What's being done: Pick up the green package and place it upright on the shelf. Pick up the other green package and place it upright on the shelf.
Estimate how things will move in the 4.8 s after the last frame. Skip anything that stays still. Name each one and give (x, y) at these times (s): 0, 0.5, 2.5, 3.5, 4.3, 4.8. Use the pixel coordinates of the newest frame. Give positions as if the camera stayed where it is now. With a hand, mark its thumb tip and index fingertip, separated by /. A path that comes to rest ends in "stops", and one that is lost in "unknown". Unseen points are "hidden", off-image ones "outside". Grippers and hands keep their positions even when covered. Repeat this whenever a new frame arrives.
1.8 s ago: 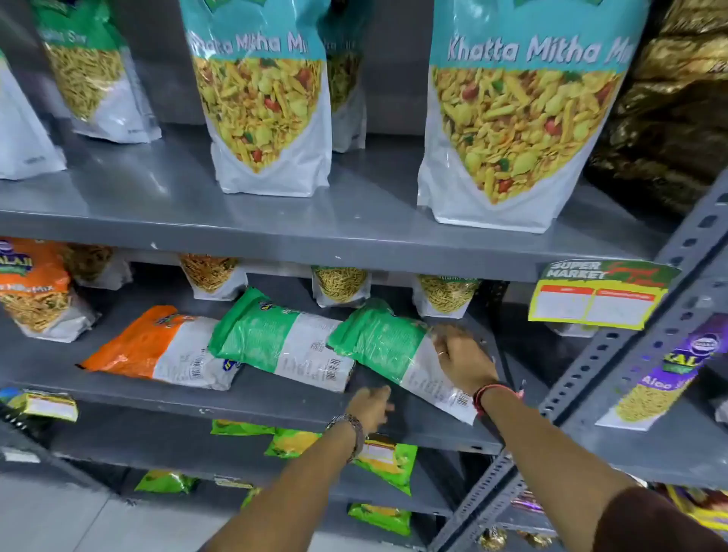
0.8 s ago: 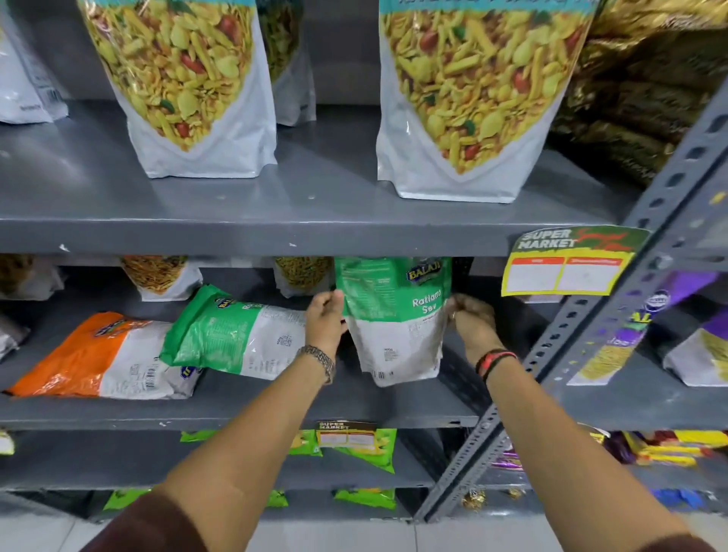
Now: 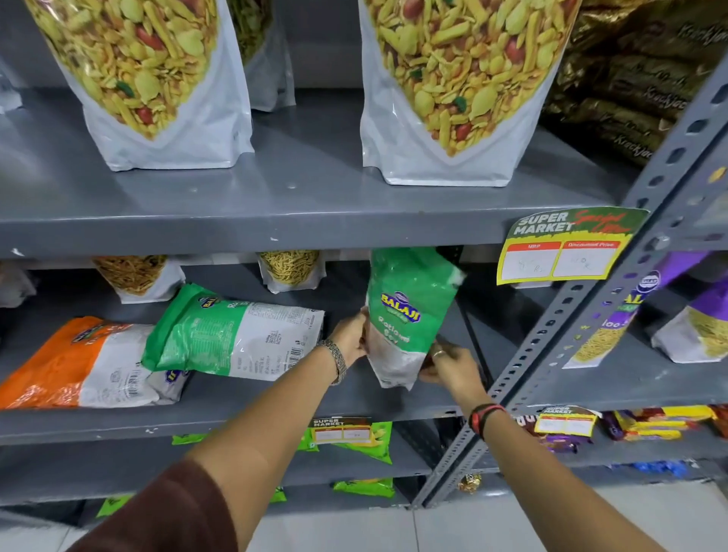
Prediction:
green Balaji Ratlami Sev package: (407, 316) (397, 314) (449, 311) stops
green Balaji Ratlami Sev package: (233, 337) (233, 337) (227, 334) (244, 316) (250, 322) (249, 310)
left hand: (371, 309)/(380, 319) (356, 352)/(365, 361) (215, 370)/(205, 373) (228, 345)/(241, 356) (234, 365)/(241, 370) (212, 325)/(235, 325)
right hand: (428, 346)/(415, 355) (440, 310)/(428, 320) (287, 296)/(283, 296) (304, 317)/(295, 332) (293, 286)/(287, 302) (320, 298)/(300, 311)

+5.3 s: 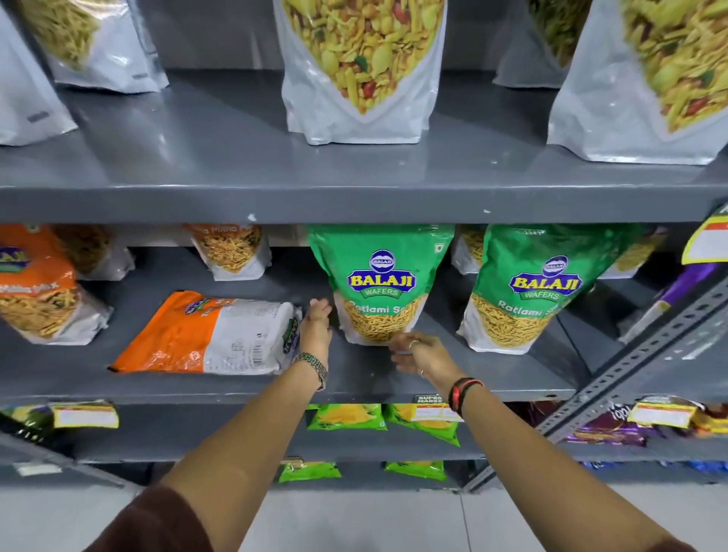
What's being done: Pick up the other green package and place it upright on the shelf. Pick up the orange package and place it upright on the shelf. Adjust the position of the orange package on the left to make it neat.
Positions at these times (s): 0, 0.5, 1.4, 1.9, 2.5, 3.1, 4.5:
orange Balaji Tikha Mitha Mix package: (209, 335) (211, 342) (204, 295) (220, 287) (220, 298) (218, 296) (242, 286)
left hand: (315, 299)/(328, 301) (180, 356)/(180, 356) (127, 292)/(132, 294) (135, 276)/(159, 290) (189, 275)/(219, 305) (164, 315)/(197, 325) (15, 351)/(16, 350)
right hand: (403, 344)/(391, 345) (261, 299)/(252, 302) (260, 277)/(248, 270) (262, 280)/(257, 287) (204, 321)/(197, 345) (229, 252)/(220, 273) (61, 328)/(86, 319)

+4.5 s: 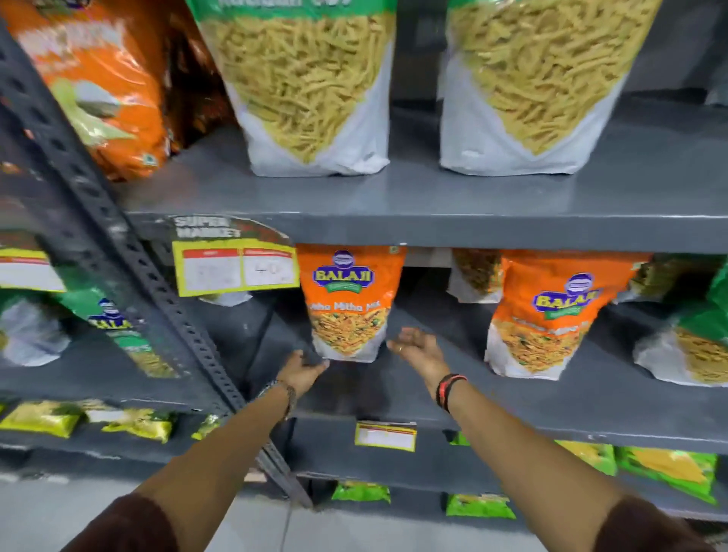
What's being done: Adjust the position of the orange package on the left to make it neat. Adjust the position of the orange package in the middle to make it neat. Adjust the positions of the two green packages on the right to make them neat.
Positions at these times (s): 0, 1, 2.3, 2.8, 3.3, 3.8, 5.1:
green Balaji Ratlami Sev package: (696, 338) (696, 338) (696, 338) (696, 338) (696, 338) (706, 316) (714, 328)
orange Balaji Tikha Mitha Mix package: (554, 313) (554, 313) (526, 317) (511, 315) stops
orange Balaji Tikha Mitha Mix package: (348, 302) (338, 307) (318, 313) stops
left hand: (330, 363)/(313, 361) (323, 364)/(302, 344) (502, 358)/(472, 338) (474, 378)/(446, 354) (570, 396)/(557, 389) outside/(686, 322) outside
right hand: (390, 345)/(395, 337) (373, 361)/(389, 336) (534, 365)/(547, 336) (543, 380)/(556, 346) outside outside outside

